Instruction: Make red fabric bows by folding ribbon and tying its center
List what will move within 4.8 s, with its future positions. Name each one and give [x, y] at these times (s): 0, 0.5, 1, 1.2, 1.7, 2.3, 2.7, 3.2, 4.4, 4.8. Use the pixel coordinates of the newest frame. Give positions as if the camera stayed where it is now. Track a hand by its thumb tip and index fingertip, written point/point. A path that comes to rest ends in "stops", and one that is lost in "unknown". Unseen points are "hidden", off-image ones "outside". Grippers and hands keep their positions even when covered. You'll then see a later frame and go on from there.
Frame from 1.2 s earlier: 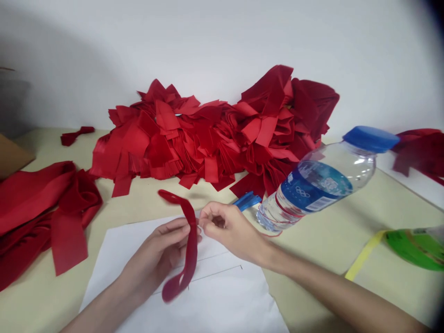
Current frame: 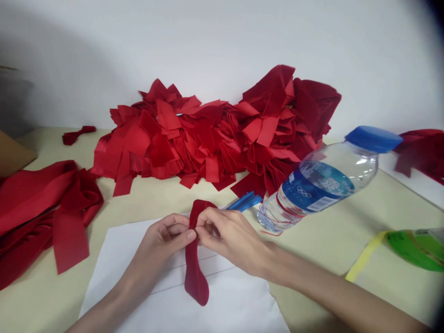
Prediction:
red ribbon bow tied at center: [192, 243] [192, 240] [189, 237] [189, 238] [198, 232] [206, 214] [203, 218] [199, 226] [188, 250] [186, 249]
left hand: [198, 230]/[195, 230] [197, 228]/[197, 228] [195, 222]/[198, 221] [196, 227]/[193, 226] [201, 242]/[195, 237] [165, 224]/[167, 216] [157, 219]/[160, 213] [156, 225]/[157, 220] [134, 259]/[133, 257] [132, 258]/[130, 255]
right hand: [201, 228]/[203, 231] [203, 226]/[205, 228] [205, 220]/[206, 230] [201, 228]/[201, 237] [205, 234]/[198, 211] [234, 201]/[228, 203] [235, 212]/[235, 211] [238, 214]/[241, 213] [229, 234]/[231, 233] [227, 237]/[229, 233]

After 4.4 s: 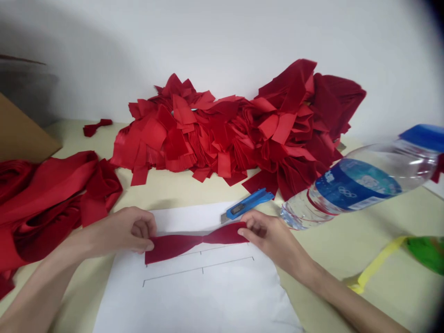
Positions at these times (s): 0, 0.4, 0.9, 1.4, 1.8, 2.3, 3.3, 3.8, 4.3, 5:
red ribbon bow tied at center: [202, 240] [199, 239] [204, 232] [206, 229] [220, 262] [219, 254] [218, 267] [214, 262] [217, 248] [211, 232]
left hand: [152, 244]/[151, 243] [150, 243]/[148, 240] [156, 228]/[156, 232] [157, 233]/[154, 233] [169, 258]/[173, 250] [180, 222]/[178, 217] [214, 260]/[207, 278] [212, 255]/[208, 267] [189, 255]/[187, 248] [174, 236]/[173, 238]
right hand: [241, 228]/[243, 228] [239, 230]/[240, 227] [245, 223]/[248, 222] [247, 220]/[249, 223] [237, 247]/[233, 240] [235, 263]/[228, 257] [235, 263]/[227, 260] [241, 256]/[242, 253] [246, 235]/[249, 235] [248, 224]/[249, 223]

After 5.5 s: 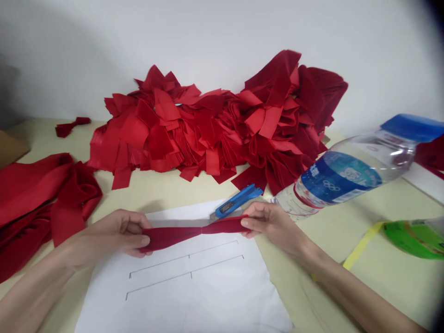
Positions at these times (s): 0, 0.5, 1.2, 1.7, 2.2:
red ribbon bow tied at center: [201, 230] [192, 241] [197, 256] [197, 254] [211, 268]
left hand: [154, 238]/[151, 240] [137, 258]/[144, 245] [189, 267]/[194, 263] [199, 264]/[201, 264] [211, 273]/[222, 258]
right hand: [238, 220]/[245, 221] [235, 225]/[234, 223] [238, 231]/[235, 232] [227, 238]/[224, 214] [222, 246]/[217, 246]

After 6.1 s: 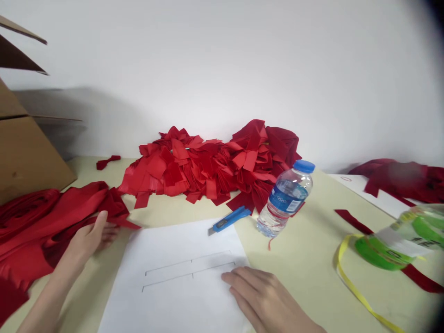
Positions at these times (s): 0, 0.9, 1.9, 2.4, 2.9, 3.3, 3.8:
flat red ribbon strip: [125, 223] [202, 296] [200, 240] [198, 239] [201, 238] [199, 227] [213, 219]
left hand: [119, 214]/[118, 226] [188, 269]/[190, 261] [166, 223]/[161, 227] [168, 222]/[163, 227] [165, 223]/[167, 224] [147, 204]/[144, 207] [130, 198]/[130, 198]
right hand: [241, 286]/[223, 282] [221, 271]/[203, 234] unknown

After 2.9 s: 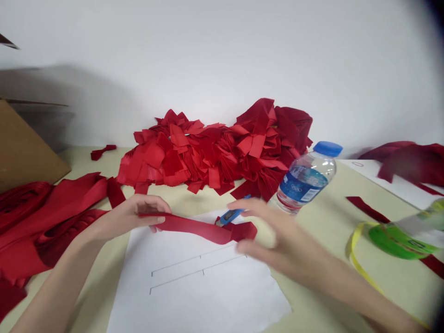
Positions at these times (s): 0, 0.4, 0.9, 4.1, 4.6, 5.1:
flat red ribbon strip: [205, 229] [202, 219] [217, 210] [303, 265] [188, 263] [168, 266]
water bottle with blue cap: [304, 184] [304, 184] [304, 184] hidden hidden [339, 179]
white paper with measuring lines: [200, 279] [200, 279] [200, 279] [200, 279] [200, 279] [200, 270]
thin red thread: [277, 233] [277, 233] [277, 233] [277, 233] [259, 232] [241, 231]
left hand: [164, 217]/[167, 218] [143, 197]/[140, 200] [125, 191]/[124, 190] [332, 271]/[335, 260] [205, 238]/[206, 240] [183, 246]/[184, 249]
right hand: [228, 252]/[222, 215] [258, 232]/[254, 236] [284, 234]/[288, 226] unknown

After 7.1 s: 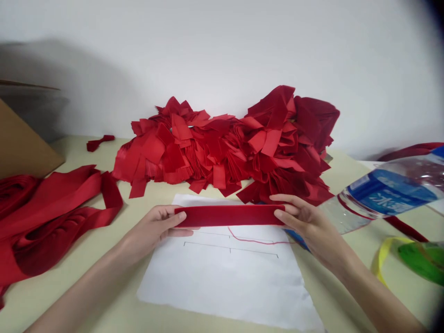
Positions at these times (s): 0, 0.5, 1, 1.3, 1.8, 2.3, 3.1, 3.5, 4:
flat red ribbon strip: [229, 216] [230, 214] [231, 214] [231, 214] [229, 218] [229, 218] [231, 219] [234, 253] [227, 281]
left hand: [187, 213]/[187, 223] [191, 215]/[169, 225] [192, 214]/[176, 228] [190, 214]/[185, 223] [188, 215]/[174, 230] [187, 218]/[185, 231] [189, 220]/[181, 229] [191, 236]/[178, 245] [224, 278]/[214, 281]

